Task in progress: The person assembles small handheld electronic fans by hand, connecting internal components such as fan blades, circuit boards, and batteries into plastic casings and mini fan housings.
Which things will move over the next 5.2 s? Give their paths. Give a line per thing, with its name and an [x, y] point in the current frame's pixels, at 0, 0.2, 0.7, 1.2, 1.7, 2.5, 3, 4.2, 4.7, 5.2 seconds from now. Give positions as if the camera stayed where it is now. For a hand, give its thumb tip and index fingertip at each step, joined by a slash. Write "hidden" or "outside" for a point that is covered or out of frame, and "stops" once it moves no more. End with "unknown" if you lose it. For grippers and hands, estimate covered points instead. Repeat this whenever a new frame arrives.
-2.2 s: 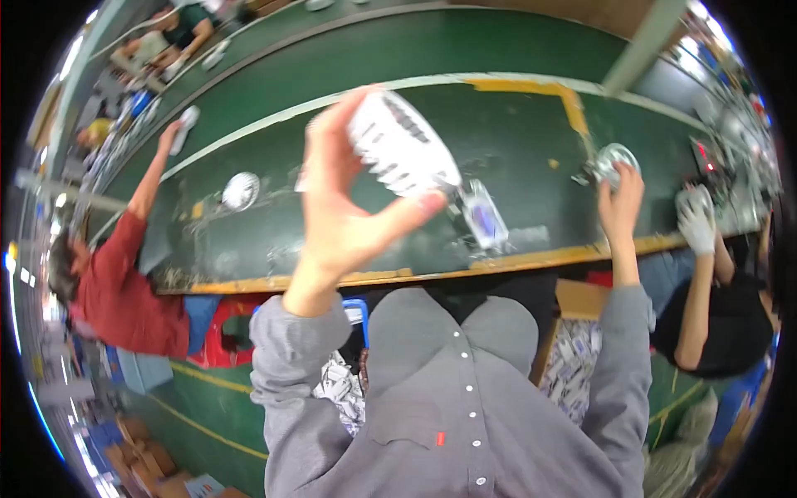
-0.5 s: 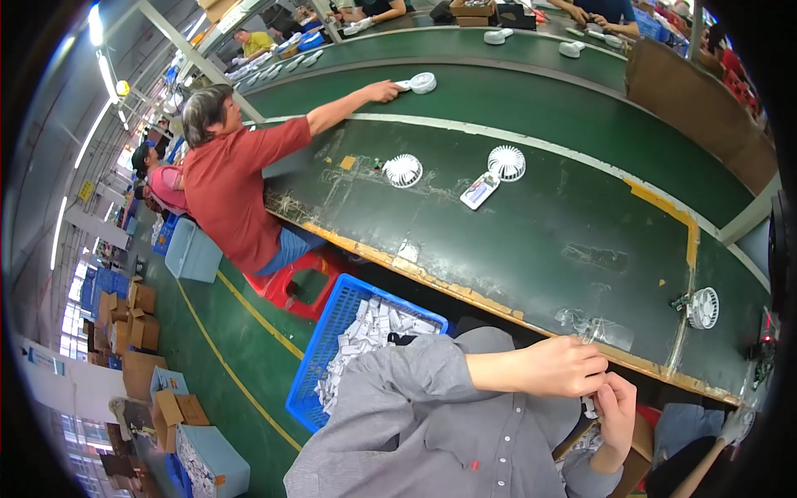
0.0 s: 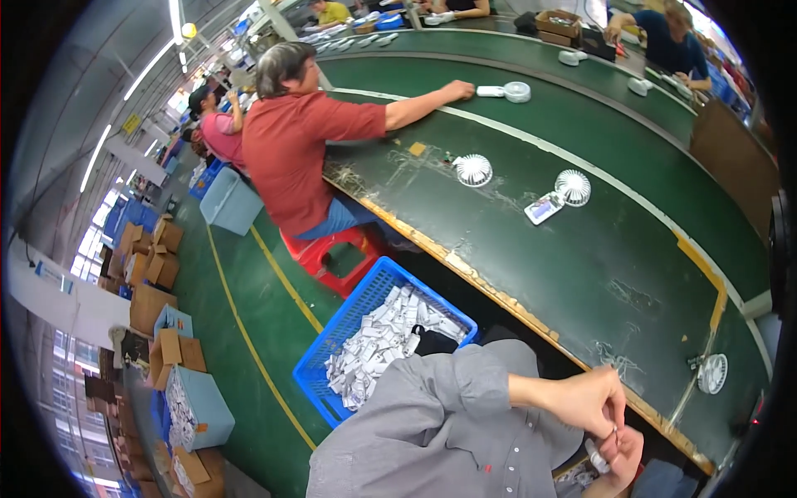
white round fan head: [598, 456] [574, 393] [632, 433] [672, 460] [695, 446] [719, 370] stops
white round fan head: [572, 188] [572, 188] [572, 188] [572, 188] [605, 245] [677, 346] hidden [553, 424] [608, 371] [660, 299]
white fan handle casing with battery: [543, 208] [543, 208] [543, 208] [543, 208] [566, 258] [678, 403] [682, 424] [599, 459] [579, 461] hidden
left hand: [605, 431]/[614, 425] [604, 343]/[609, 341] [640, 403]/[650, 403] [601, 197]/[601, 158] [591, 257]/[614, 219] [659, 393]/[684, 295] [636, 414]/[670, 388] [601, 432]/[615, 435] [608, 427]/[618, 427] [653, 303]/[662, 296]
right hand: [615, 453]/[608, 437] [636, 489]/[634, 483] [597, 433]/[638, 418] [680, 448]/[674, 430] [698, 436]/[692, 421] [648, 399]/[661, 382] [695, 443]/[673, 412] [603, 448]/[591, 444] [605, 479]/[584, 482] [570, 495]/outside

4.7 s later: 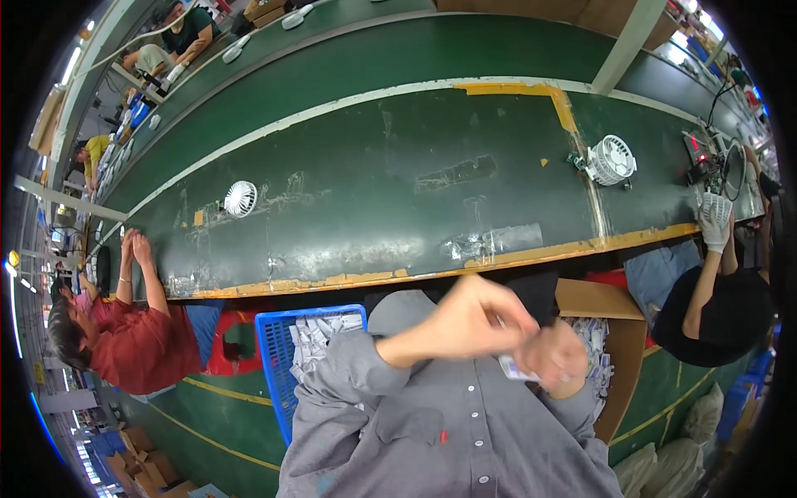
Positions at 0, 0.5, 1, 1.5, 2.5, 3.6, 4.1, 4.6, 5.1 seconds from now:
white round fan head: [450, 281] [437, 174] [543, 275] [648, 166] [635, 145] stops
white round fan head: [240, 198] [240, 198] [240, 198] [246, 195] [503, 210] [561, 188] [584, 174] [603, 163] [603, 163]
left hand: [513, 323]/[523, 315] [428, 188]/[439, 169] [511, 171]/[511, 149] [260, 192]/[232, 183] [442, 194]/[471, 171] [497, 329]/[511, 296] [365, 290]/[356, 286] [364, 273]/[363, 271] [404, 283]/[398, 280]
right hand: [564, 363]/[546, 378] [582, 354]/[591, 350] [586, 268]/[558, 242] [644, 180]/[648, 171] [517, 258]/[514, 252] [552, 201]/[574, 174] [543, 231]/[557, 209] [585, 261]/[600, 255] [509, 281]/[528, 258]

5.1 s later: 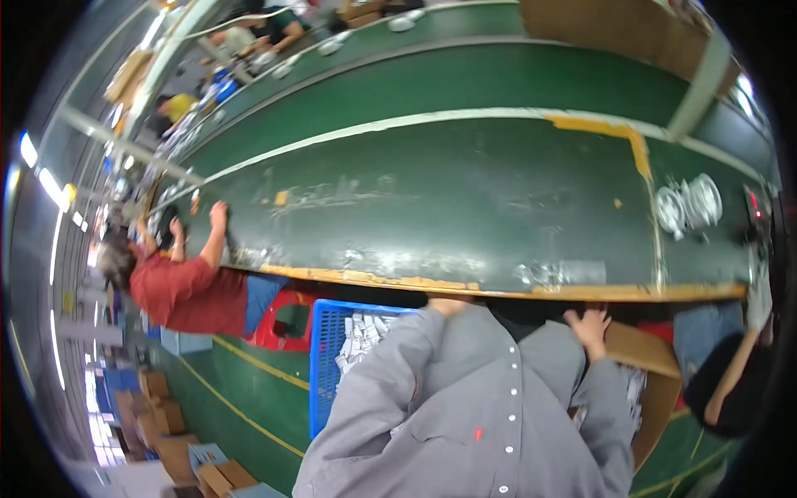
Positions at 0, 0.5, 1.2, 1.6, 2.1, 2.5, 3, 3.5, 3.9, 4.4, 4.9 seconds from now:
left hand: [470, 293]/[465, 289] [498, 315]/[485, 307] [478, 151]/[470, 123] [558, 326]/[589, 286] [438, 132]/[420, 97] [469, 174]/[466, 139] [463, 153]/[458, 138] [619, 209]/[634, 177] [348, 138]/[322, 123] [570, 215]/[578, 164] [287, 173]/[259, 177]
right hand: [570, 312]/[592, 293] [537, 381]/[532, 361] [560, 197]/[550, 163] [620, 185]/[633, 162] [620, 188]/[633, 165] [627, 192]/[637, 165] [632, 193]/[648, 165] [636, 201]/[674, 181] [621, 195]/[648, 165] [631, 193]/[656, 169] [632, 195]/[650, 169]

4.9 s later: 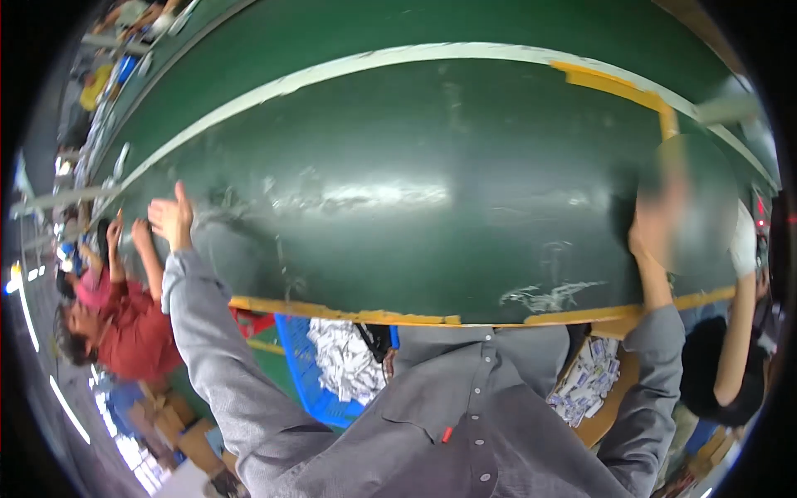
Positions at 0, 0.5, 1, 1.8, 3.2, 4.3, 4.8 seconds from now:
left hand: [199, 171]/[172, 184] [283, 233]/[240, 239] [469, 10]/[405, 1] [477, 11]/outside unknown
right hand: [650, 201]/[679, 176] [578, 195]/[589, 150] [585, 185]/[596, 145] [577, 180]/[584, 141] [634, 225]/[657, 207] [676, 240]/[676, 211] [646, 222]/[666, 202]

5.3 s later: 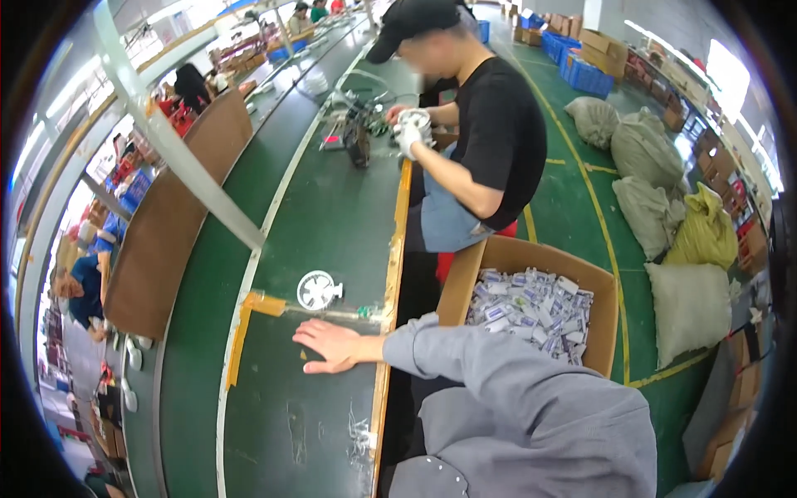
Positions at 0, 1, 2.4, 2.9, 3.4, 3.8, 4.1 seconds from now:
white round fan head: hidden outside outside outside outside [240, 458] [281, 445]
white fan handle casing with battery: hidden outside outside outside outside [272, 461] [331, 436]
left hand: outside [247, 477]/[229, 485] [255, 471]/[241, 477] [256, 470]/[239, 477] outside [244, 474]/[234, 459] [284, 470]/[276, 443]
right hand: [306, 372]/[295, 340] [314, 360]/[302, 333] [316, 346]/[302, 327] [318, 346]/[305, 326] [310, 363]/[298, 342] [322, 403]/[298, 372] [331, 438]/[307, 414]

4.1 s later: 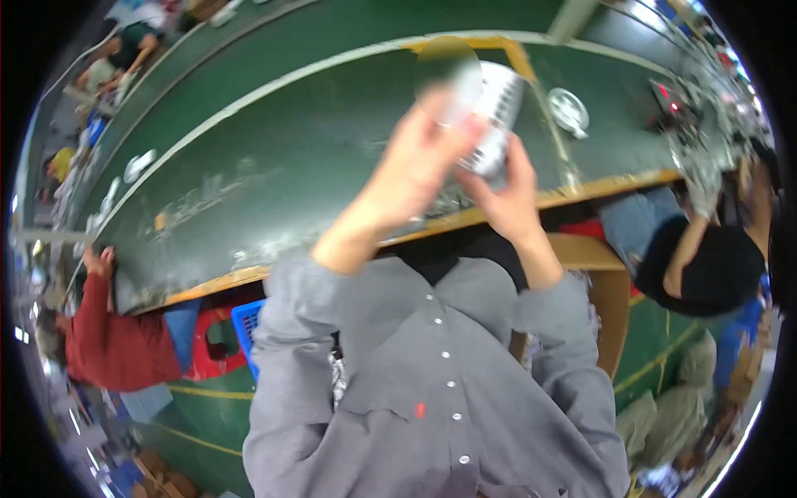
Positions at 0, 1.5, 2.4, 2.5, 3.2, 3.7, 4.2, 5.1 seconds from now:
white round fan head: [486, 110] hidden [536, 213] [567, 226] [617, 119] [606, 105] [620, 114] [620, 114]
white fan handle casing with battery: [493, 171] [505, 312] hidden hidden hidden hidden hidden hidden
white mini fan with open battery handle: hidden hidden hidden hidden hidden [205, 172] [254, 151] [564, 199]
left hand: [487, 117]/[485, 102] [482, 277]/[485, 275] [514, 172]/[519, 152] [560, 179]/[565, 160] [431, 49]/[416, 33] [264, 138]/[244, 128] [287, 145]/[256, 121] [523, 186]/[545, 140]
right hand: [473, 172]/[491, 135] [499, 274]/[496, 278] [543, 274]/[572, 256] [516, 258]/[563, 232] [608, 114]/[617, 110] [602, 120]/[607, 110] [485, 134]/[487, 107] [603, 160]/[555, 142]

